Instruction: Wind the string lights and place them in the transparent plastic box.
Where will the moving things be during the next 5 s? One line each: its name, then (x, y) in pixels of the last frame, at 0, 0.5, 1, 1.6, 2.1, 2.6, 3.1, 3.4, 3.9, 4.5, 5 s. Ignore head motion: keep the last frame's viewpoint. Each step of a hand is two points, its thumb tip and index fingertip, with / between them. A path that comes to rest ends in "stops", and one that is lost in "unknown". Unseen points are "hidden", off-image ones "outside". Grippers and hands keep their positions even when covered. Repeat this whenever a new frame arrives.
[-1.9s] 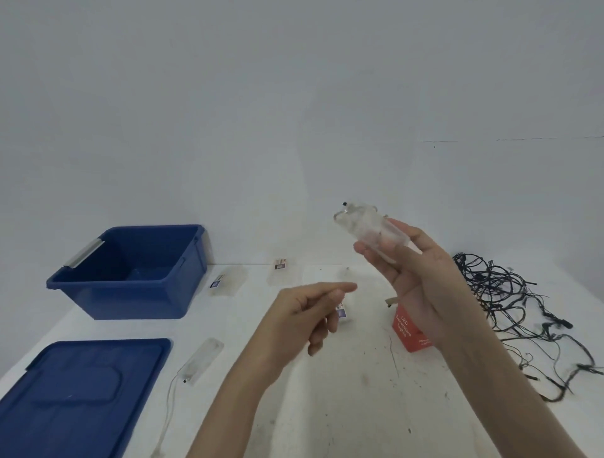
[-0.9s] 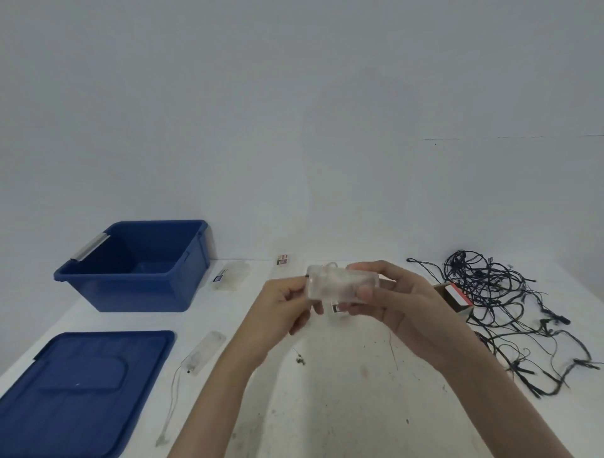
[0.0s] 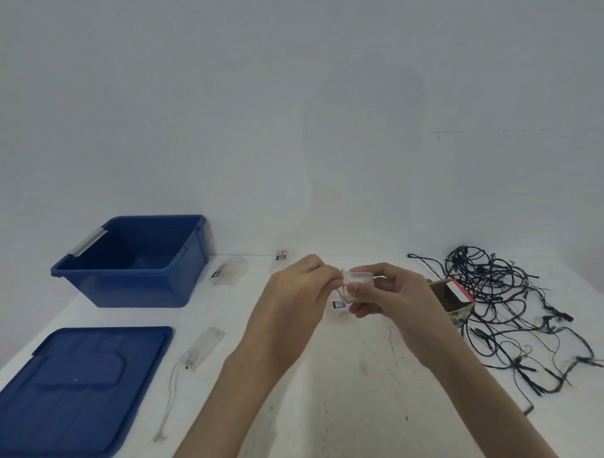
string lights with clear battery pack: (357, 283) (337, 315) (325, 284) (316, 289) (310, 308) (321, 318) (318, 301) (308, 298) (297, 293) (298, 274) (316, 278)
small transparent plastic box: (228, 270) (228, 270) (228, 270) (228, 270) (228, 270) (228, 270) (228, 270) (228, 270) (229, 269) (263, 276) (280, 282)
left hand: (337, 277)/(340, 283) (345, 298)/(344, 292) (319, 300)/(329, 301) (315, 319)/(328, 313) (310, 320)/(317, 306) (303, 315)/(323, 318) (284, 306)/(288, 297) (236, 278)/(234, 264) (236, 275)/(225, 270) (283, 276)/(274, 261) (306, 267)/(297, 254)
right hand: (348, 286)/(348, 274) (351, 312)/(337, 304) (341, 287)/(328, 281) (324, 297)/(323, 281) (333, 321)/(319, 309) (327, 344)/(328, 334) (329, 300)/(323, 293) (318, 294)/(311, 291) (308, 288)/(302, 285) (315, 271)/(305, 268) (332, 272)/(328, 262)

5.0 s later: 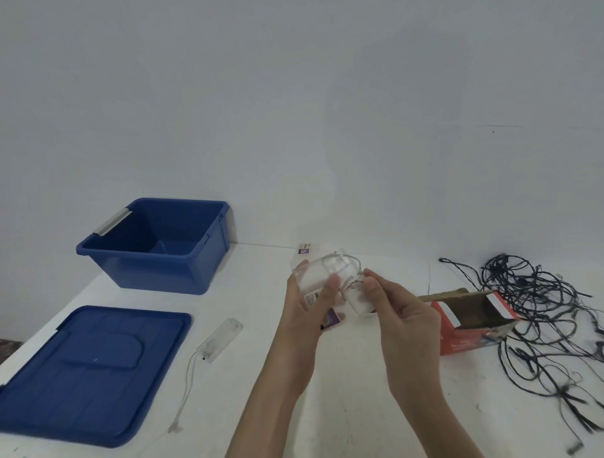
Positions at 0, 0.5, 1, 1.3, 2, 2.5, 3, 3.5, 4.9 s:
string lights with clear battery pack: (351, 283) (346, 285) (350, 287) (344, 288) (333, 282) (334, 281) (333, 277) (334, 281) (274, 289)
small transparent plastic box: (319, 291) (338, 293) (348, 293) (346, 295) (337, 290) (337, 287) (337, 282) (337, 283) (275, 287)
left hand: (341, 271)/(329, 254) (336, 276)/(349, 262) (339, 277)/(352, 260) (335, 271)/(343, 257) (332, 267)/(328, 244) (332, 265)/(332, 242) (333, 263)/(331, 235) (334, 262)/(326, 250) (285, 299)/(263, 269)
right hand: (370, 278)/(367, 267) (367, 290)/(347, 299) (381, 293)/(377, 275) (404, 287)/(399, 272) (367, 300)/(363, 280) (378, 291)/(375, 259) (368, 286)/(361, 260) (333, 316)/(348, 257) (335, 338)/(343, 276)

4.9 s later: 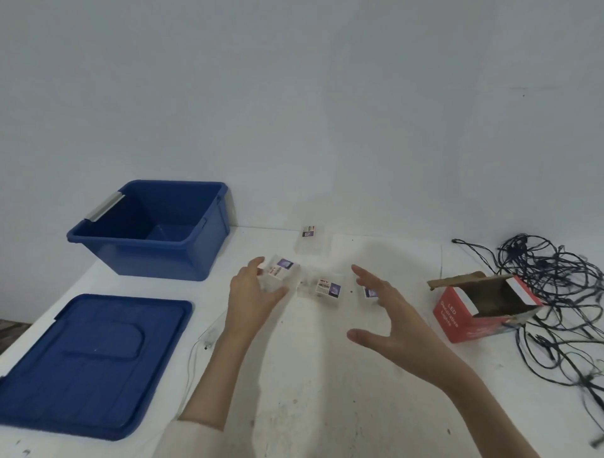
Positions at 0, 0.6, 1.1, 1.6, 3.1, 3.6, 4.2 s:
string lights with clear battery pack: (211, 333) (211, 333) (209, 334) (206, 335) (396, 345) (410, 265) (365, 368)
left hand: (289, 286)/(264, 255) (288, 285)/(270, 257) (254, 281)/(253, 259) (201, 318)/(203, 298) (344, 285)/(367, 300) (355, 309)/(369, 289) (355, 274)/(359, 281)
right hand: (344, 330)/(352, 263) (339, 302)/(335, 268) (290, 299)/(279, 289) (241, 331)/(220, 319) (402, 332)/(380, 304) (412, 269)/(404, 224) (371, 332)/(353, 308)

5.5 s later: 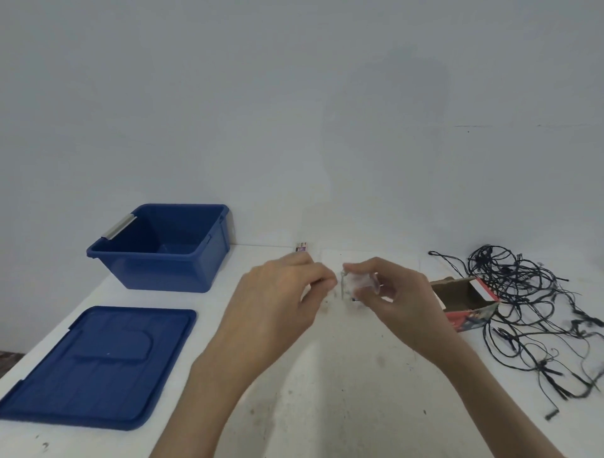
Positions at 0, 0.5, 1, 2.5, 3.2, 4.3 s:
string lights with clear battery pack: (359, 285) (339, 293) (352, 255) (330, 282) (337, 283) (328, 311)
left hand: (333, 274)/(338, 278) (315, 290)/(339, 286) (340, 286)/(360, 278) (323, 297)/(332, 316) (335, 315)/(335, 325) (332, 294)/(344, 301)
right hand: (356, 289)/(343, 273) (356, 301)/(349, 280) (362, 267)/(365, 248) (348, 287)/(344, 272) (344, 284)/(339, 274) (348, 305)/(328, 280)

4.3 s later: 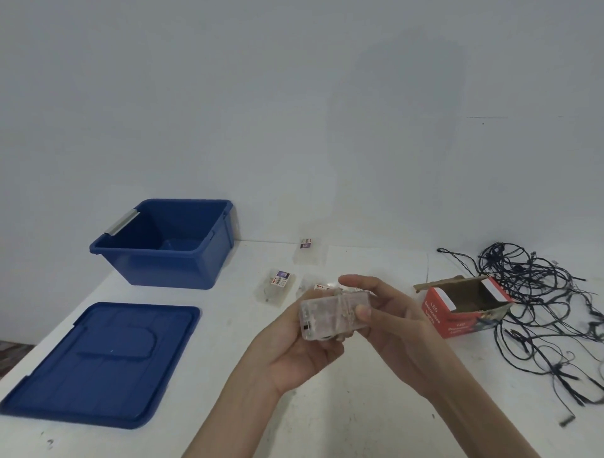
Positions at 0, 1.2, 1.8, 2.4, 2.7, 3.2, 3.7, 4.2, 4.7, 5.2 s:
string lights with clear battery pack: (335, 314) (326, 256) (355, 244) (357, 202) (348, 222) (362, 248) (344, 260) (333, 267) stops
small transparent plastic box: (310, 250) (310, 250) (308, 245) (323, 230) (315, 241) (326, 263) (329, 269) (327, 269) (334, 268) (334, 268)
left hand: (339, 296)/(351, 305) (326, 261)/(336, 269) (316, 244)/(298, 234) (346, 245)/(330, 226) (346, 255)/(321, 228) (316, 248)/(331, 241) (315, 245)/(329, 232) (309, 250)/(335, 247) (316, 247)/(335, 245) (314, 242)/(322, 236)
right hand: (356, 310)/(335, 282) (337, 265)/(330, 264) (362, 262)/(355, 267) (365, 226)/(355, 229) (356, 242)/(351, 240) (373, 254)/(368, 250) (356, 266)/(352, 266) (361, 269)/(350, 250) (374, 269)/(370, 250) (369, 287)/(368, 256)

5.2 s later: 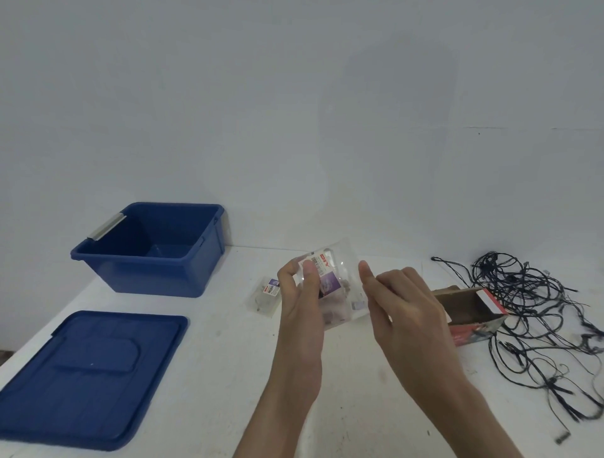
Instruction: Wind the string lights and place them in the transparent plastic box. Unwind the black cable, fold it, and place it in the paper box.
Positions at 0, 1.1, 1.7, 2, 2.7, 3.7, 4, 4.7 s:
string lights with clear battery pack: (330, 288) (346, 286) (343, 306) (324, 321) (223, 318) stops
small transparent plastic box: (329, 285) (345, 285) (342, 305) (322, 321) (223, 317) stops
small transparent plastic box: (359, 305) hidden hidden hidden (350, 297) (329, 313) stops
red paper box: (469, 315) (469, 315) (469, 315) (469, 315) (469, 315) (458, 319) (461, 311) (405, 304)
tangled black cable: (527, 308) (527, 308) (527, 308) (527, 308) (527, 308) (527, 308) (527, 308) (511, 318)
left hand: (309, 255)/(317, 248) (335, 271)/(324, 260) (351, 334)/(342, 274) (334, 339)/(330, 289) (234, 320)/(215, 304) (413, 323)/(401, 297) (482, 332)/(485, 290) (463, 312)/(451, 261)
right hand: (365, 301)/(365, 269) (338, 303)/(360, 234) (351, 326)/(349, 259) (331, 334)/(318, 277) (329, 319)/(334, 289) (445, 310)/(430, 302) (524, 322)/(542, 301) (541, 303)/(513, 298)

